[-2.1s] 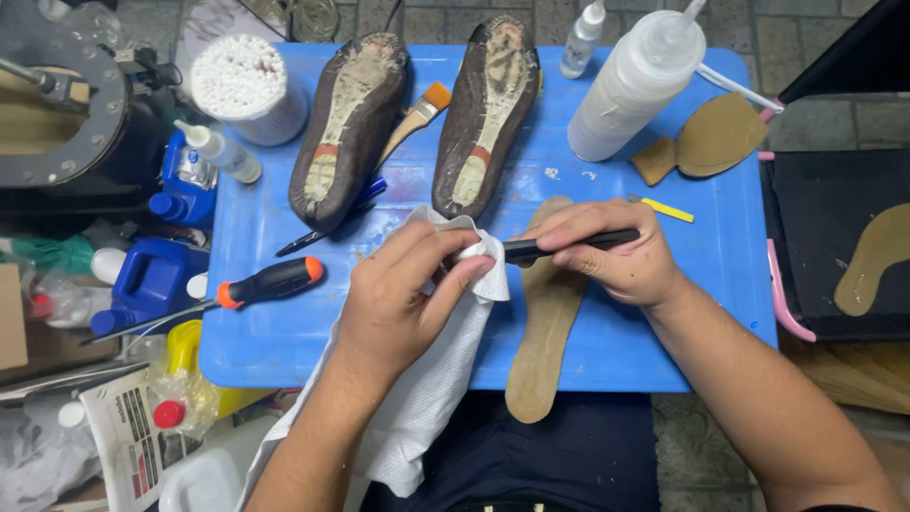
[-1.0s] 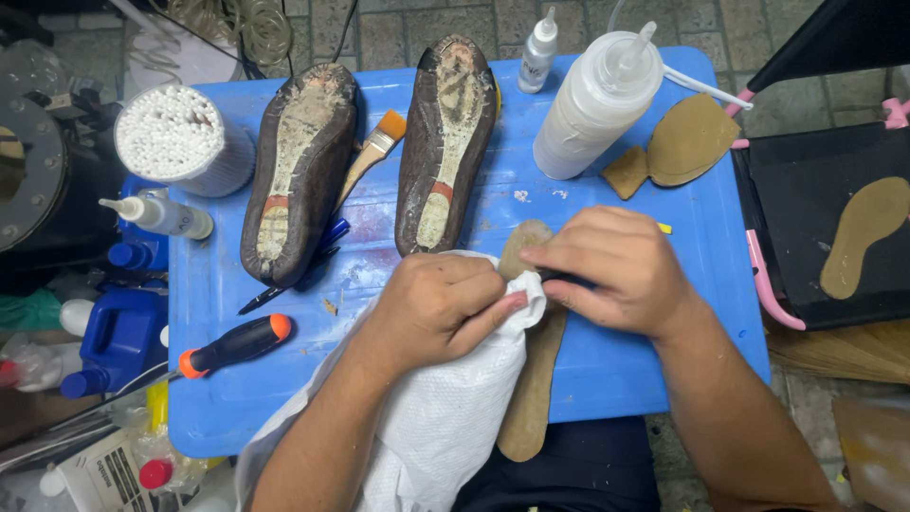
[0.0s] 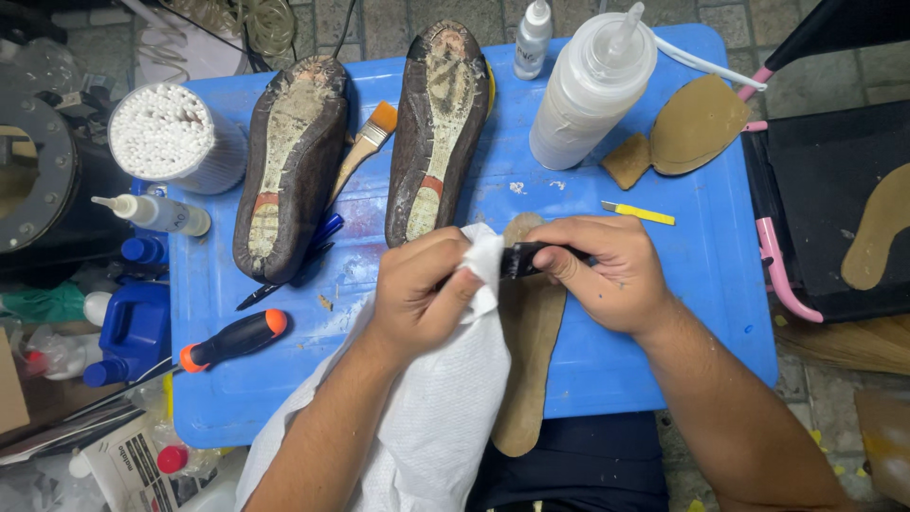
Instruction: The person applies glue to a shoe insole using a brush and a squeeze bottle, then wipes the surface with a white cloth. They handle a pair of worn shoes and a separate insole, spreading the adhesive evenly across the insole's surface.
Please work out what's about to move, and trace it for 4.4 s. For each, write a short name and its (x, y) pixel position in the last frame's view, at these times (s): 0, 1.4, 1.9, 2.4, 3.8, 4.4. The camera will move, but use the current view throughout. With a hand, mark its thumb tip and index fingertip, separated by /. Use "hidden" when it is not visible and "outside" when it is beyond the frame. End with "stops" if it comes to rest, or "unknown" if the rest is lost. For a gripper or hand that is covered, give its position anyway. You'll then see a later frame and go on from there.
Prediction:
white cloth: (434, 391) (439, 405) (455, 384) (450, 387) (452, 400) (440, 410)
black glue brush: (537, 257) (532, 294) (556, 260) (564, 263) (540, 262) (537, 270)
left hand: (470, 263)/(465, 266) (496, 318)/(493, 323) (526, 290)/(515, 235) (518, 282)/(506, 252) (531, 284)/(507, 274) (521, 297)/(491, 304)
right hand: (540, 255)/(534, 243) (536, 296)/(525, 279) (533, 265)/(534, 246) (538, 266)/(533, 241) (532, 267)/(533, 245) (531, 281)/(529, 257)

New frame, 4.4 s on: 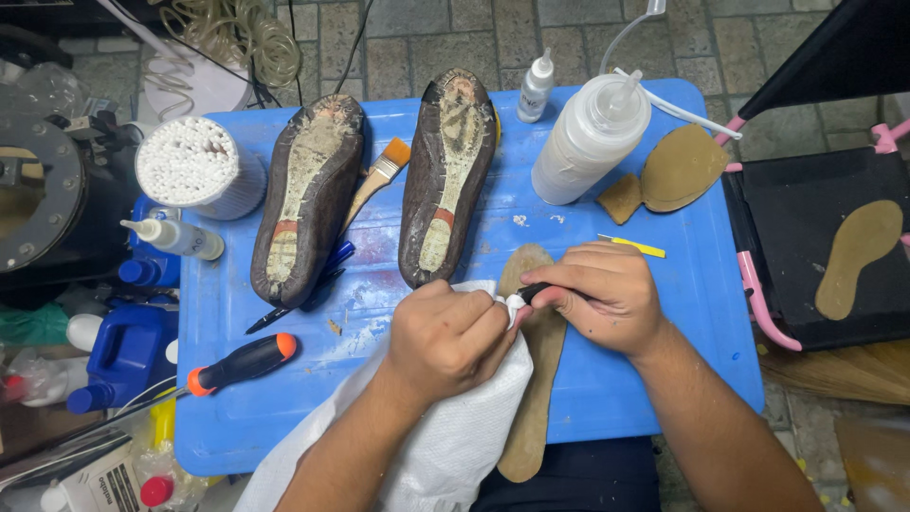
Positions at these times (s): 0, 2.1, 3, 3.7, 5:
white cloth: (448, 427) (263, 507) (481, 422) (484, 416) (512, 407)
black glue brush: (540, 292) (580, 253) (636, 326) (621, 271) (559, 432)
left hand: (526, 317)/(498, 323) outside (498, 366)/(538, 323) (548, 324)/(569, 304) (473, 366)/(458, 319)
right hand: (535, 302)/(533, 279) (542, 263)/(575, 255) (615, 342)/(596, 314) (597, 290)/(597, 243) (546, 453)/(527, 383)

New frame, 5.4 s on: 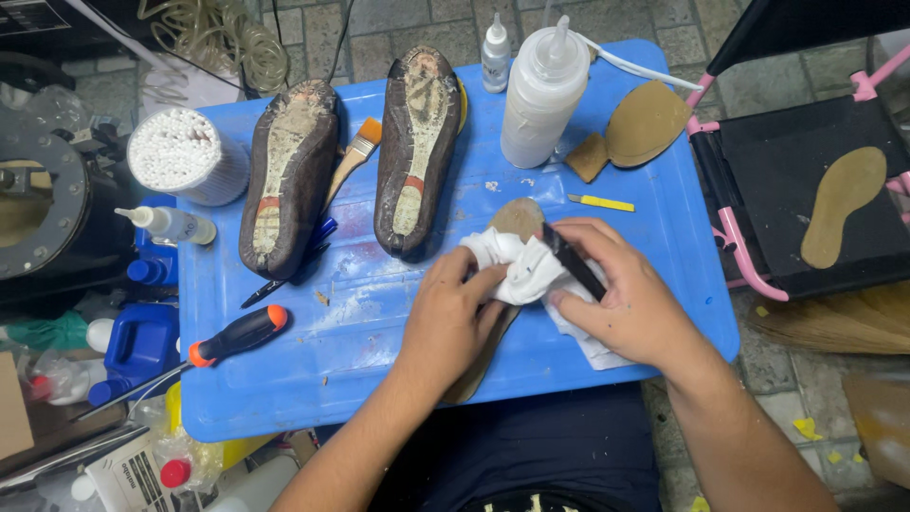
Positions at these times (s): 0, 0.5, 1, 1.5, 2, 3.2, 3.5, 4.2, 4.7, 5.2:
white cloth: (529, 273) (515, 260) (531, 234) (647, 282) (583, 271) (563, 322) (536, 326) (568, 304) (545, 327) (531, 335)
black glue brush: (573, 262) (526, 286) (523, 257) (539, 232) (483, 256) (455, 338) (428, 363) (483, 340) (442, 363) (430, 387)
tan full-length insole: (498, 320) (494, 308) (480, 299) (486, 286) (467, 298) (499, 278) (503, 278) (503, 277) (493, 278) (477, 275)
left hand: (504, 304)/(506, 267) (492, 365)/(463, 319) (462, 347)/(437, 314) (454, 349)/(430, 323) (451, 349)/(424, 333) (419, 379)/(388, 339) (400, 380)/(371, 330) (399, 387)/(370, 305) (417, 383)/(394, 309) (414, 380)/(379, 304)
right hand: (552, 295)/(548, 236) (511, 300)/(514, 267) (525, 274)/(521, 241) (522, 238)/(539, 215) (481, 268)/(481, 231) (472, 358)/(449, 306) (450, 378)/(419, 326) (484, 334)/(476, 289) (465, 371)/(438, 328) (446, 379)/(421, 337)

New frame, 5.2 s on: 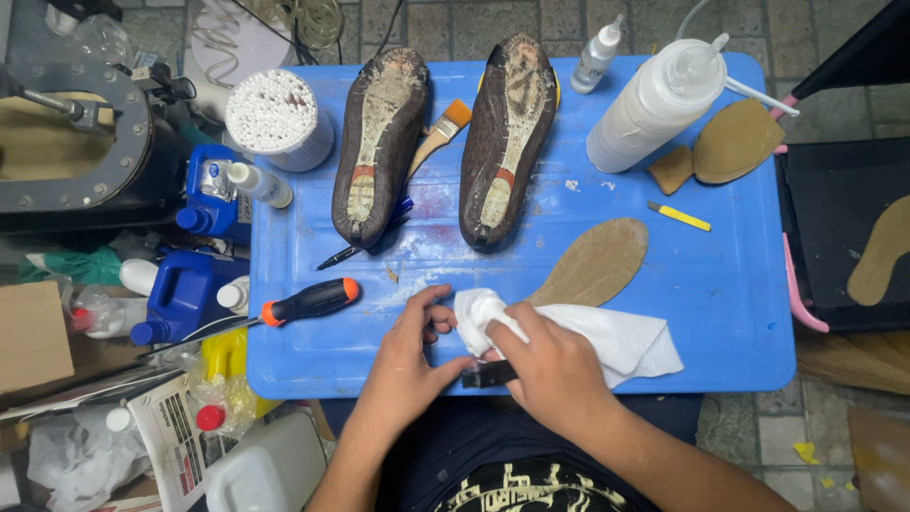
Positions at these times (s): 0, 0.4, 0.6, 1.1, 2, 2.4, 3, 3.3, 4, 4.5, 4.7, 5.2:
white cloth: (597, 336) (621, 330) (625, 316) (624, 237) (710, 292) (628, 327) (610, 332) (669, 320) (661, 314) (680, 308) (720, 304) (645, 200)
black glue brush: (492, 374) (507, 354) (526, 347) (637, 272) (613, 290) (516, 341) (491, 361) (560, 300) (562, 296) (575, 285) (620, 250) (635, 232)
tan full-length insole: (576, 279) (578, 277) (569, 276) (569, 276) (579, 289) (591, 265) (587, 270) (546, 306) (542, 305) (550, 294) (568, 281) (583, 278)
left hand: (472, 365)/(445, 289) (470, 363)/(456, 297) (472, 362)/(456, 301) (559, 403)/(567, 371) (528, 343)/(503, 287) (508, 368)/(482, 312) (497, 345)/(472, 288) (500, 372)/(472, 292) (500, 374)/(459, 273) (497, 370)/(467, 278) (499, 368)/(487, 296) (545, 337)/(531, 287)
right hand: (505, 368)/(489, 326) (530, 358)/(515, 304) (539, 346)/(531, 300) (612, 267)/(640, 244) (606, 292)/(621, 251) (531, 350)/(522, 299) (502, 359)/(494, 313) (565, 313)/(571, 269) (566, 305)/(577, 265) (583, 295)/(588, 254) (614, 255)/(634, 225) (630, 237)/(652, 211)

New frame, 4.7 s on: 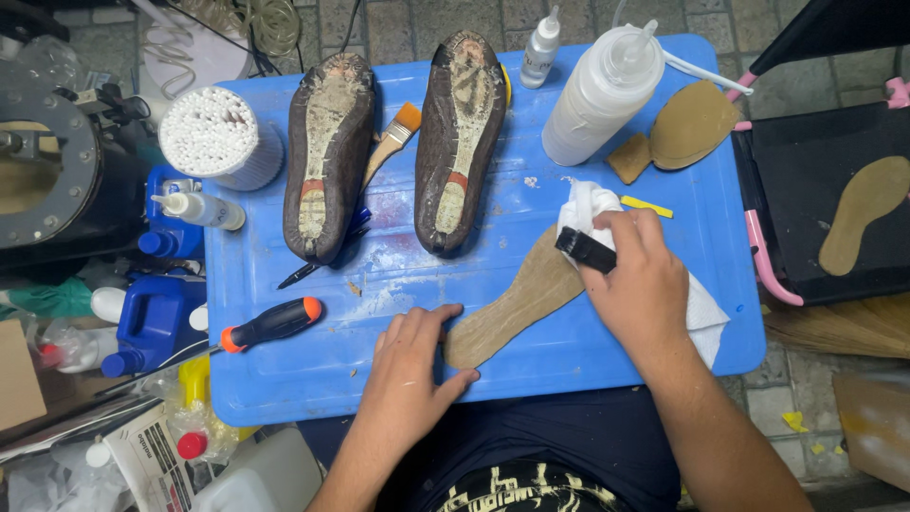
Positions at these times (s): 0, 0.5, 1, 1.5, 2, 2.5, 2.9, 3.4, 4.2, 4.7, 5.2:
white cloth: (690, 299) (609, 198) (660, 276) (632, 322) (639, 318) (624, 318) (613, 323) (608, 324) (578, 329) (591, 325) (641, 306)
black glue brush: (587, 250) (602, 231) (554, 249) (528, 347) (525, 323) (505, 323) (504, 330) (498, 344) (476, 361) (486, 347) (548, 308)
tan full-length insole: (523, 296) (538, 291) (513, 296) (538, 271) (541, 269) (543, 262) (537, 267) (537, 269) (532, 272) (549, 261) (565, 239)
left hand: (474, 381)/(456, 308) (518, 346)/(500, 295) (493, 354)/(475, 305) (492, 355)/(476, 304) (498, 352)/(478, 301) (466, 365)/(432, 293) (450, 372)/(418, 303) (448, 369)/(415, 305) (445, 367)/(431, 301) (474, 359)/(449, 301) (506, 338)/(480, 281)
right hand: (582, 256)/(599, 224) (598, 235)/(616, 208) (556, 257)/(562, 220) (539, 350)/(533, 304) (532, 330)/(536, 282) (517, 336)/(517, 282) (511, 347)/(508, 299) (500, 362)/(491, 317) (488, 369)/(467, 322) (493, 353)/(481, 306) (548, 315)/(544, 274)

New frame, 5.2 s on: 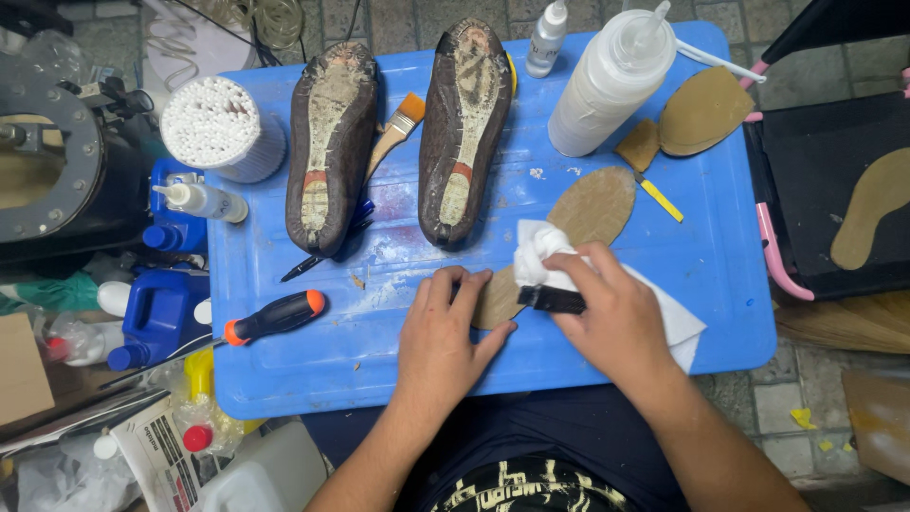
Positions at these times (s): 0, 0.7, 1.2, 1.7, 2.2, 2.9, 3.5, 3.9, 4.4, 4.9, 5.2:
white cloth: (647, 299) (623, 238) (628, 236) (697, 257) stops
black glue brush: (553, 300) (667, 235) (662, 229) (608, 263) (585, 270) (580, 273) (579, 287) (582, 284) (594, 269) (601, 230) (591, 225)
tan full-length insole: (572, 230) (515, 295) (506, 266) (529, 294) (514, 306) (515, 312) (522, 321) (525, 319) (569, 296) (542, 230) (537, 245)
left hand: (510, 329)/(485, 272) (492, 337)/(484, 333) (474, 354)/(474, 343) (517, 387)/(513, 360) (510, 297)/(507, 268) (511, 280)/(504, 258) (525, 259)/(518, 238) (523, 252)/(518, 241) (624, 309)/(536, 182) (665, 352)/(572, 222) (675, 388)/(597, 258)
right hand: (553, 307)/(550, 265) (639, 233)/(651, 181) (633, 238)/(633, 192) (563, 273)/(557, 265) (541, 288)/(534, 272) (540, 293)/(533, 278) (542, 310)/(535, 293) (548, 306)/(537, 288) (606, 287)/(556, 251) (612, 250)/(550, 215) (606, 246)/(544, 211)

